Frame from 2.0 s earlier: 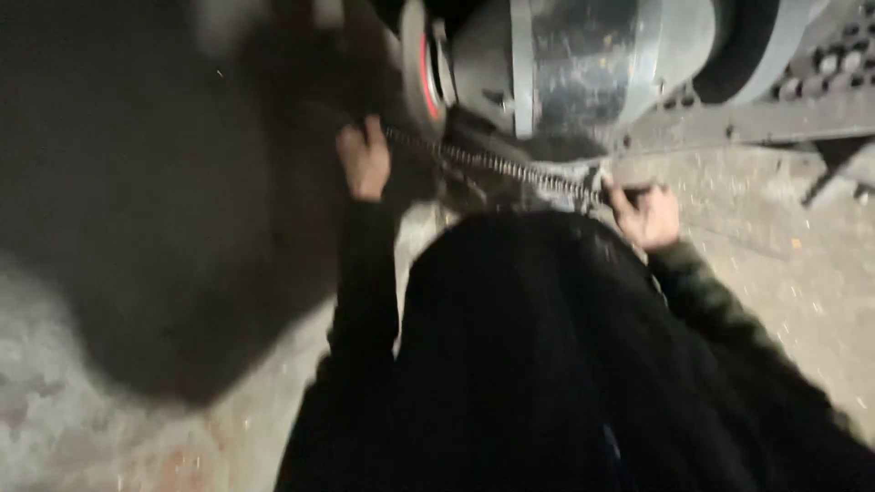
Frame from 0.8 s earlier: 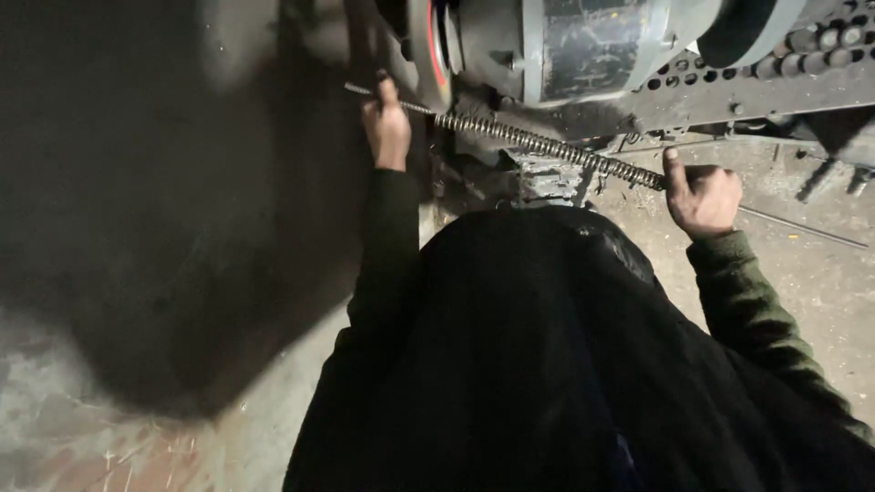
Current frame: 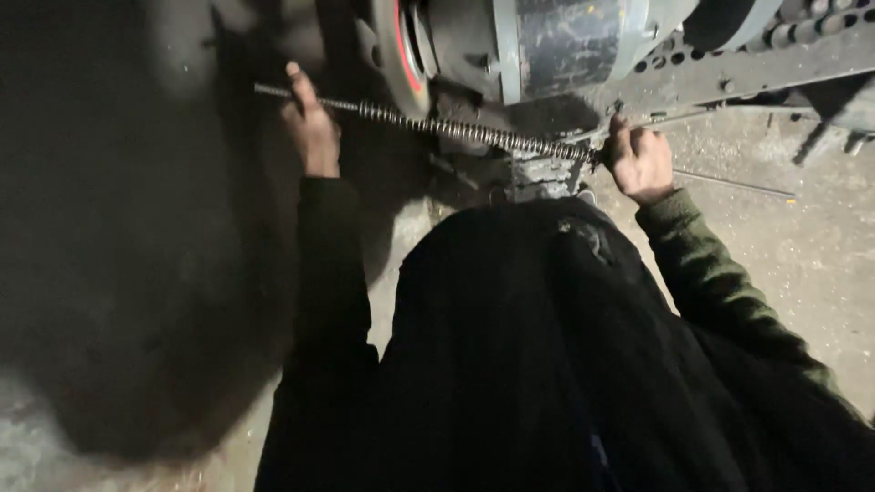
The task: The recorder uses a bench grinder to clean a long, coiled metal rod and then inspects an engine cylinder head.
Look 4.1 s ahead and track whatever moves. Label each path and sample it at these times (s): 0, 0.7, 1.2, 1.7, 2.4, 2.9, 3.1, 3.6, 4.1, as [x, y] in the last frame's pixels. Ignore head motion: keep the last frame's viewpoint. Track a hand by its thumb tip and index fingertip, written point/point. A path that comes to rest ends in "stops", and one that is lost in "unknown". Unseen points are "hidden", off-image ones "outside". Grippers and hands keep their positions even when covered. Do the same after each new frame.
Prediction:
long metal rod carrying coil springs: [526, 144] [465, 159] [660, 266] outside outside outside outside outside outside
left hand: [290, 64]/[316, 108] [136, 153]/[49, 129] [423, 200]/[438, 181] [672, 298]/[679, 298] outside outside outside outside outside
right hand: [607, 139]/[614, 113] [618, 140]/[611, 167] [815, 261]/[771, 271] outside outside outside outside outside outside

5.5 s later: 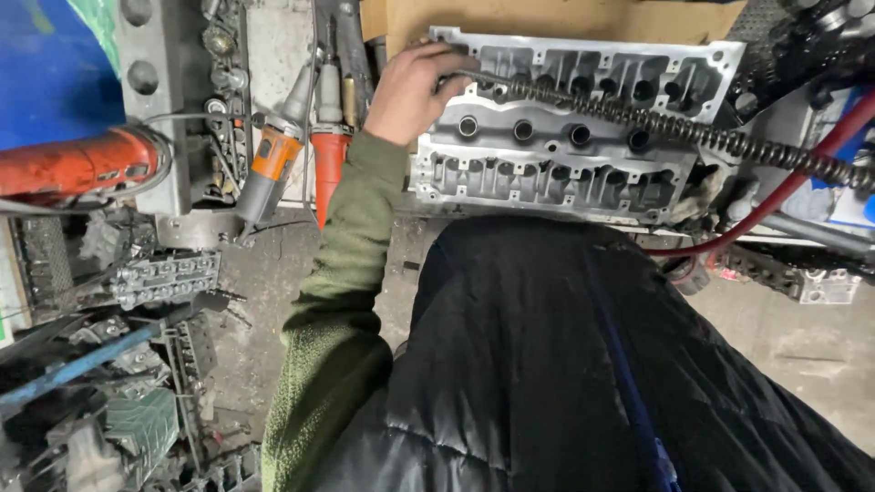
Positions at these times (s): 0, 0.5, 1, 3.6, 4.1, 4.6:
long metal rod carrying coil springs: [711, 137] [735, 258] [748, 326] hidden hidden outside
aluminium engine cylinder head: [571, 130] [560, 116] [552, 130] [529, 128] stops
left hand: [468, 84]/[473, 64] [453, 27]/[451, 13] [446, 25]/[443, 19] [750, 238]/[737, 228] [772, 197]/[765, 182] outside

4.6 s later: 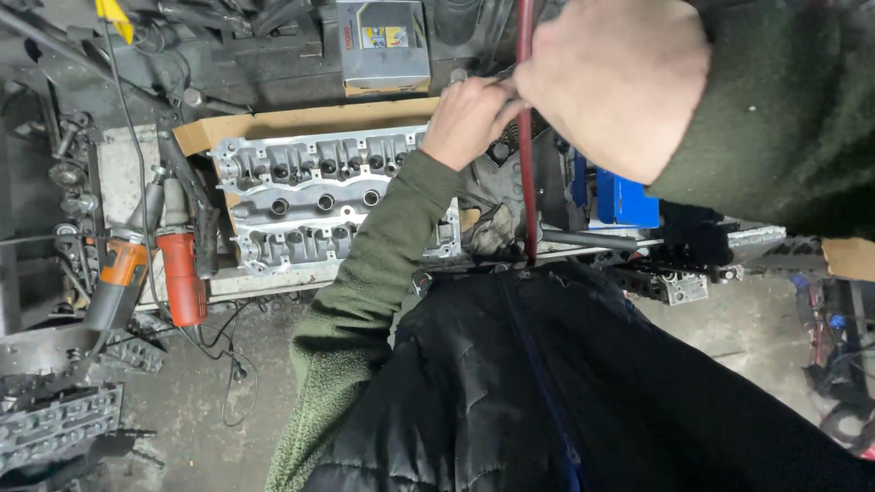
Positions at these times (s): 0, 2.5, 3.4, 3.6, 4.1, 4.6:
long metal rod carrying coil springs: [509, 85] hidden [691, 198] [696, 204] [696, 204] [684, 174]
dark steel valve spring: hidden hidden [515, 119] [523, 117] [522, 112] [541, 113]
left hand: [528, 104]/[517, 90] [489, 142]/[485, 140] [531, 115]/[523, 110] [539, 113]/[529, 106] [537, 110]/[530, 112] [543, 120]/[536, 120]

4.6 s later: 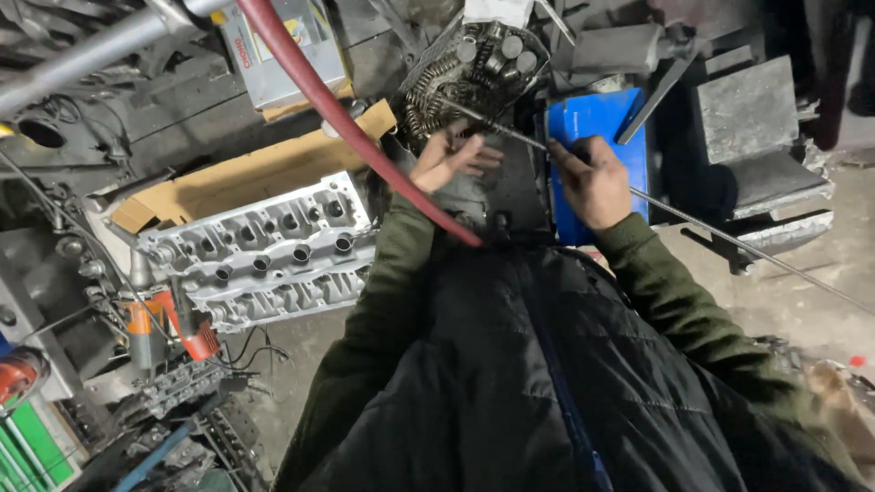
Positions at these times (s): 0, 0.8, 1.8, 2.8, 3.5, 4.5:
long metal rod carrying coil springs: [649, 200] [664, 212] [652, 223] [653, 233] [641, 224] [638, 224]
dark steel valve spring: [472, 120] [560, 136] [541, 139] [553, 132] [543, 124] [534, 128]
dark steel valve spring: hidden hidden [504, 110] [529, 105] [520, 103] [508, 102]
left hand: [472, 135]/[471, 126] [477, 97]/[462, 69] [490, 107]/[483, 80] [490, 60]/[472, 65] [474, 70]/[481, 71] [474, 75]/[473, 86]
right hand: [556, 167]/[548, 144] [601, 180]/[607, 161] [586, 182]/[589, 163] [671, 243]/[681, 259] [657, 244]/[670, 266] [653, 236]/[668, 256]

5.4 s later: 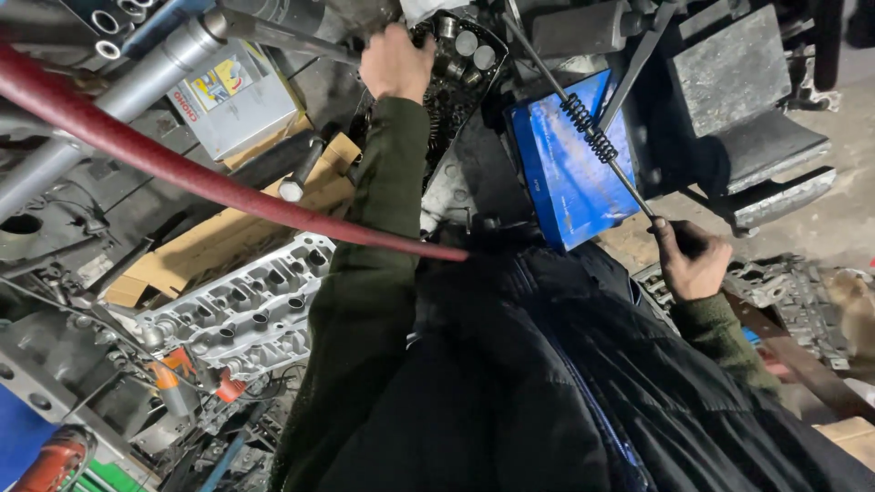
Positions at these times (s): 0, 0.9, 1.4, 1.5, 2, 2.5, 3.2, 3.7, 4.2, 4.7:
long metal rod carrying coil springs: [645, 208] [632, 207] [630, 203] [627, 203] [640, 220] [640, 210] [610, 233] [611, 240] [617, 223] [618, 221]
dark steel valve spring: [599, 145] [580, 151] [581, 149] [581, 152] [604, 166] [600, 162] [566, 191] [567, 198] [575, 181] [570, 186]
dark steel valve spring: [576, 112] [553, 124] [554, 120] [557, 125] [583, 132] [576, 130] [539, 165] [540, 176] [555, 159] [546, 165]
dark steel valve spring: hidden [461, 13] [510, 69] [527, 94] [564, 103] [552, 97] [505, 137] [508, 151] [531, 135] [517, 147]
dark steel valve spring: hidden hidden hidden hidden hidden hidden [427, 65] [441, 107] [502, 108] [487, 127]
left hand: [431, 35]/[402, 45] [461, 26]/[467, 27] [491, 71]/[486, 57] [497, 74]/[484, 45] outside outside [417, 80]/[408, 54] [435, 117]/[423, 87] [441, 140]/[424, 107] [430, 129]/[419, 114]
right hand: [659, 221]/[665, 233] [651, 219]/[657, 230] [647, 215]/[652, 223] [645, 213]/[651, 221] [654, 238]/[657, 245] [657, 229]/[662, 241] [632, 249]/[640, 258] [632, 254]/[642, 255] [635, 237]/[645, 247] [637, 233]/[646, 234]

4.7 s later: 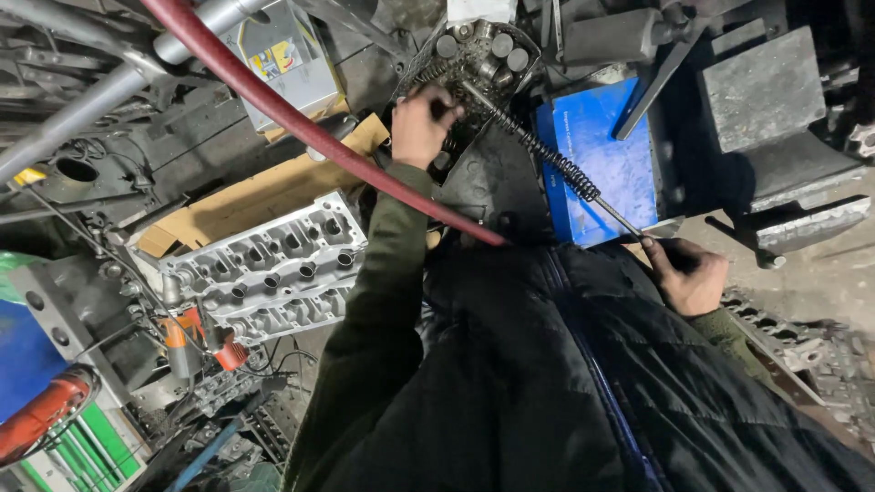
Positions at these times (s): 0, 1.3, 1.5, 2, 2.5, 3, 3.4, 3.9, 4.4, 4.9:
long metal rod carrying coil springs: [629, 227] [635, 215] [636, 219] [632, 220] [626, 214] [614, 215] [611, 203] [603, 193] [614, 185] [610, 184]
dark steel valve spring: [584, 187] [598, 182] [613, 196] [632, 220] [629, 215] [617, 216] [617, 209] [618, 206] [646, 211] [646, 213]
dark steel valve spring: [562, 165] [575, 160] [585, 168] [576, 169] [570, 168] [557, 173] [559, 174] [585, 191] [619, 190] [620, 192]
dark steel valve spring: [536, 145] [550, 135] [559, 144] [552, 147] [545, 148] [530, 156] [532, 158] [553, 176] [593, 170] [593, 172]
dark steel valve spring: [509, 123] [523, 111] [535, 121] [528, 125] [518, 129] [503, 139] [505, 142] [523, 163] [569, 152] [568, 155]
dark steel valve spring: [440, 107] [481, 77] [505, 92] [502, 103] [490, 108] [476, 121] [477, 125] [492, 149] [544, 133] [542, 137]
left hand: [455, 122]/[446, 107] [472, 59]/[463, 48] [446, 68]/[449, 34] [458, 97]/[451, 75] [439, 60]/[425, 33] [419, 74]/[418, 74] [420, 76]/[404, 78] [412, 83]/[403, 112] [442, 154]/[407, 118] [406, 149]/[399, 113]
right hand: [647, 239]/[657, 243] [655, 231]/[663, 235] [653, 235]/[661, 234] [653, 238]/[667, 250] [650, 234]/[674, 246] [639, 232]/[654, 235] [637, 221]/[654, 230] [659, 208]/[658, 226] [672, 203]/[671, 235] [673, 200]/[673, 228]

